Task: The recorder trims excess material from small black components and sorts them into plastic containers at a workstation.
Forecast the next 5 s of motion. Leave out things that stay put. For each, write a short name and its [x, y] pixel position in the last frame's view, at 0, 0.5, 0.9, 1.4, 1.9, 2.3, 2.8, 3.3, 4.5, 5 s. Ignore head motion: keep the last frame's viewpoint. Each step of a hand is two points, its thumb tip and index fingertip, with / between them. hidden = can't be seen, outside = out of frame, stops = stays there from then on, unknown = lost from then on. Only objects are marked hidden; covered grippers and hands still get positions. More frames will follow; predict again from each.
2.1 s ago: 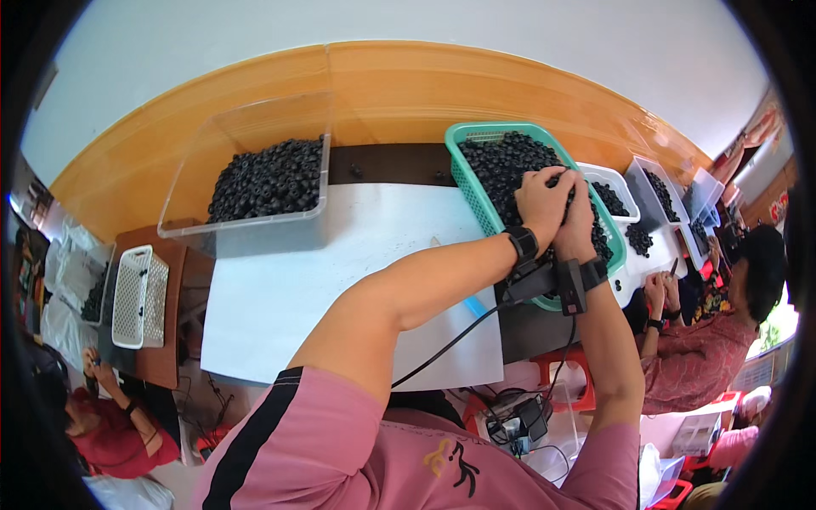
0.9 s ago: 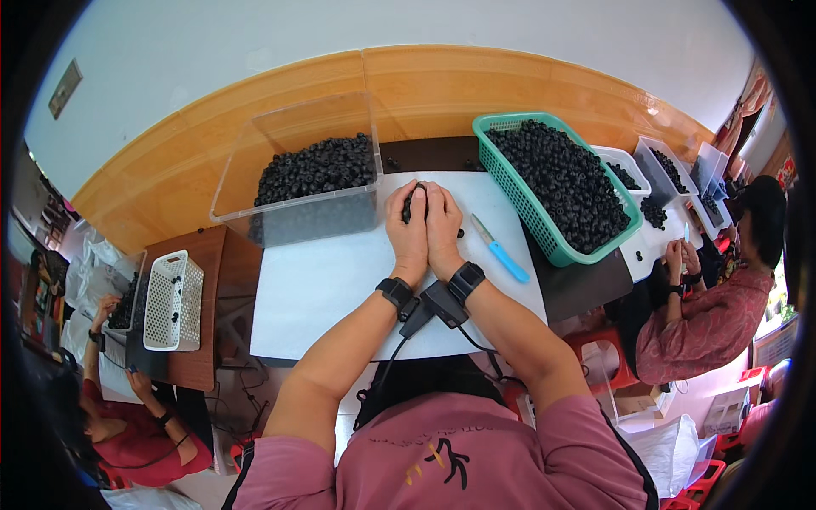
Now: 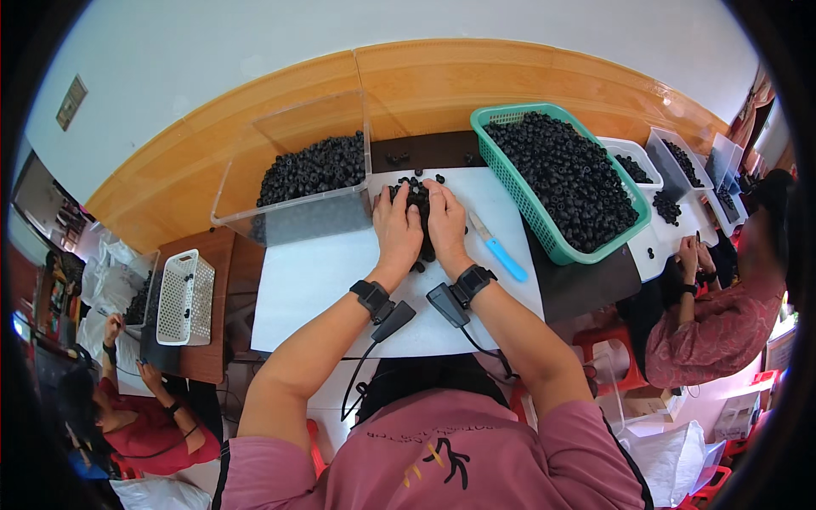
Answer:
handful of small black components: [416, 208] [428, 223] stops
left hand: [413, 207]/[405, 185] [472, 162]/[464, 153] [415, 153]/[404, 151] [414, 160]/[412, 156] [408, 165]/[410, 164] [413, 163]/[411, 162] [422, 181]/[424, 179] [465, 160]/[467, 155] [428, 150]/[420, 149] [441, 168]/[446, 163]
right hand: [434, 188]/[425, 185] [501, 181]/[489, 175] [506, 232]/[492, 225] [501, 252]/[490, 242] [497, 255]/[487, 247] [504, 259]/[496, 251] [500, 266]/[493, 260] [502, 272]/[495, 263] [581, 254]/[568, 246] [587, 199]/[575, 196]

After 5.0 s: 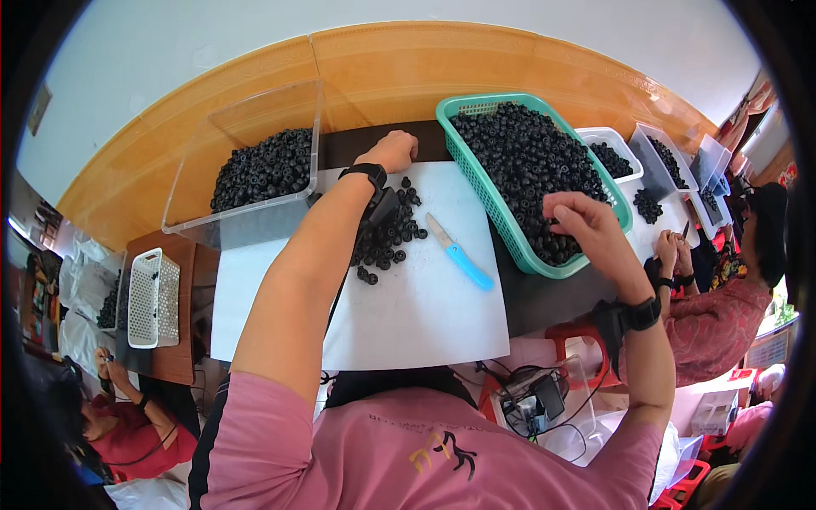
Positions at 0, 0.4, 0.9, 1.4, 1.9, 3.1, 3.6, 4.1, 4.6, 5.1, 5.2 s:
handful of small black components: hidden hidden hidden [559, 215] [555, 174] [412, 217] [389, 237] [382, 232] stops
left hand: [405, 162]/[410, 156] [397, 158]/[403, 155] [469, 137]/[470, 131] [556, 191]/[546, 176] [563, 156]/[561, 156] [407, 190]/[407, 193] [380, 215]/[379, 215] [422, 329]/[437, 312] [425, 304]/[441, 280] [397, 301]/[415, 271] [378, 297]/[391, 273]
right hand: [561, 209]/[548, 204] [556, 193]/[546, 192] [594, 171]/[587, 168] [571, 178]/[550, 190] [572, 158]/[551, 153] [440, 188]/[422, 190] [414, 197]/[388, 198] [482, 183]/[454, 167] [468, 233]/[471, 222] [468, 259]/[468, 241] [471, 255]/[472, 239]

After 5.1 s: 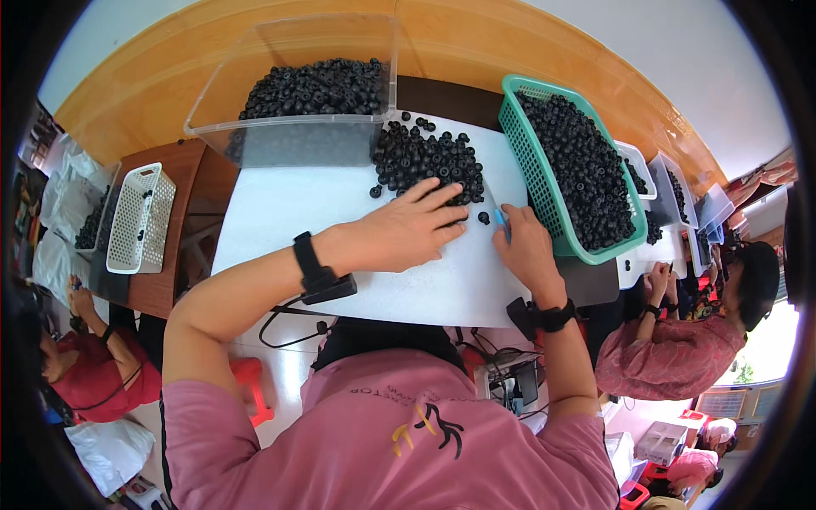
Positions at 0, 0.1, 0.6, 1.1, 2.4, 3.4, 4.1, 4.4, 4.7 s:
blue-handled knife: [498, 214] [502, 211] [518, 216] [488, 225] [505, 260] [489, 234] [486, 245] [464, 243] [447, 223]
small round black component: [375, 191] [375, 191] [375, 191] [375, 191] [375, 191] [375, 191] [375, 190] [372, 188] [411, 229]
left hand: [436, 252]/[461, 226] [421, 245]/[442, 222] [400, 257]/[403, 238] [379, 211]/[375, 208] [353, 178]/[351, 175] [306, 68]/[317, 55] [372, 197]/[369, 188] [374, 196]/[372, 184] [408, 240]/[416, 223]
right hand: [504, 228]/[506, 210] [508, 224]/[510, 209] [519, 224]/[519, 217] [495, 238]/[487, 236] [505, 269]/[504, 264] [489, 248]/[485, 246] [486, 253]/[473, 254] [458, 252]/[448, 255] [426, 221]/[429, 221]

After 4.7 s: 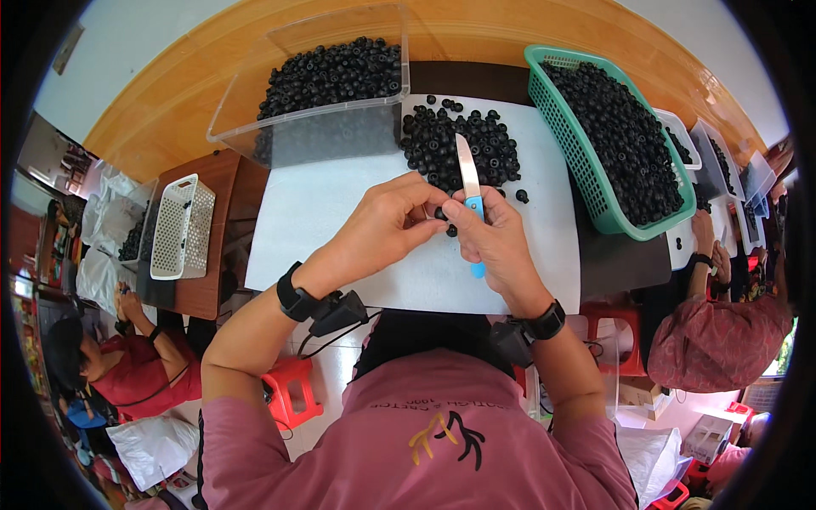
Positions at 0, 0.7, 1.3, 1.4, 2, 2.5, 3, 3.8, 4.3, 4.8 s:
blue-handled knife: [473, 201] [486, 238] [482, 224] [483, 222] [474, 237] [474, 243] [471, 243] [482, 224] [500, 227] [518, 232]
small round black component: [441, 213] [457, 245] [447, 238] [448, 238] [450, 223] [452, 229] [450, 229] [449, 237] hidden hidden
left hand: [438, 225]/[445, 207] [455, 259]/[464, 239] [446, 255]/[445, 233] [446, 253]/[445, 230] [446, 240]/[448, 220] [448, 244]/[451, 223] [447, 245]/[450, 223] [449, 251]/[452, 229] [368, 140]/[369, 130] [447, 226]/[450, 212]
right hand: [456, 204]/[460, 203] [468, 241]/[463, 243] [459, 236]/[459, 234] [460, 234]/[460, 233] [467, 243]/[474, 228] [462, 254]/[474, 233] [459, 254]/[472, 235] [457, 236]/[465, 242] [481, 236]/[478, 245] [502, 238]/[497, 248]

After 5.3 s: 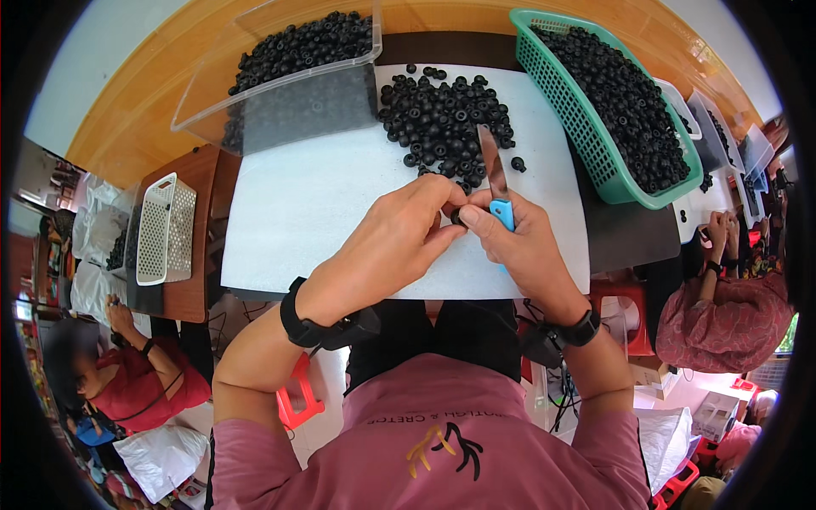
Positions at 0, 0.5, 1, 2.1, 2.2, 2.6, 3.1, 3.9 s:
blue-handled knife: [500, 199] [497, 197] [493, 197] [468, 235] [467, 235] [466, 233] [463, 235] [473, 206]
small round black component: [458, 217] [446, 213] [437, 221] [434, 220] [434, 220] [435, 218] [430, 218] [431, 224]
left hand: [454, 229]/[462, 205] [441, 225]/[451, 199] [439, 235]/[443, 210] [429, 239]/[433, 210] [429, 240]/[432, 209] [431, 238]/[432, 210] [426, 239]/[425, 209] [434, 240]/[434, 216]
right hand: [471, 209]/[467, 208] [469, 201]/[452, 206] [456, 215]/[451, 217] [455, 247]/[463, 223] [453, 248]/[461, 225] [453, 248]/[461, 225] [451, 250]/[458, 227] [443, 229]/[450, 227]

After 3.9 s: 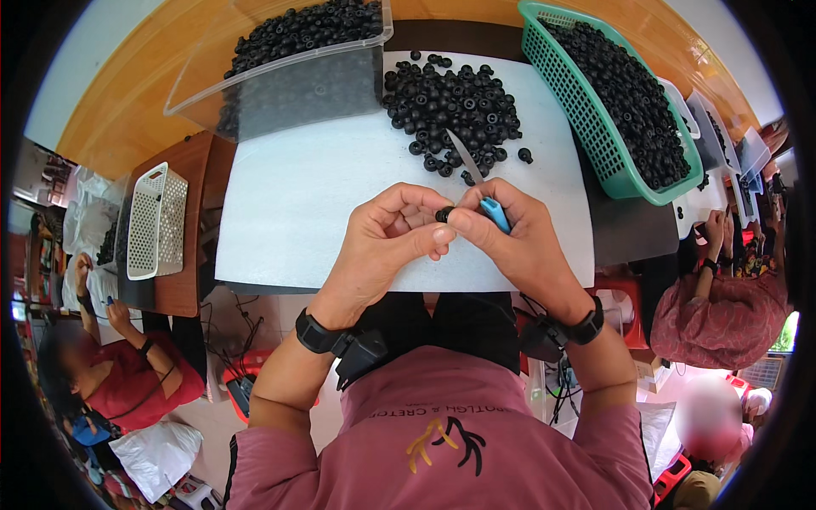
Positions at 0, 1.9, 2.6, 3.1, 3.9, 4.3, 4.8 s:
blue-handled knife: [486, 196] [530, 204] [531, 192] [517, 192] [499, 200] [502, 200] [474, 240]
small round black component: hidden hidden [473, 178] [467, 213] [444, 226] [445, 225] [442, 218]
left hand: [446, 230]/[445, 206] [458, 188]/[466, 176] [463, 185]/[466, 170] [464, 231]/[468, 205] [442, 244]/[444, 214] [441, 240]/[446, 214] [434, 237]/[439, 208]
right hand: [455, 219]/[461, 217] [512, 211]/[508, 215] [513, 200]/[510, 208] [484, 205]/[479, 200] [463, 220]/[462, 221] [464, 219]/[462, 221] [459, 259]/[470, 222]

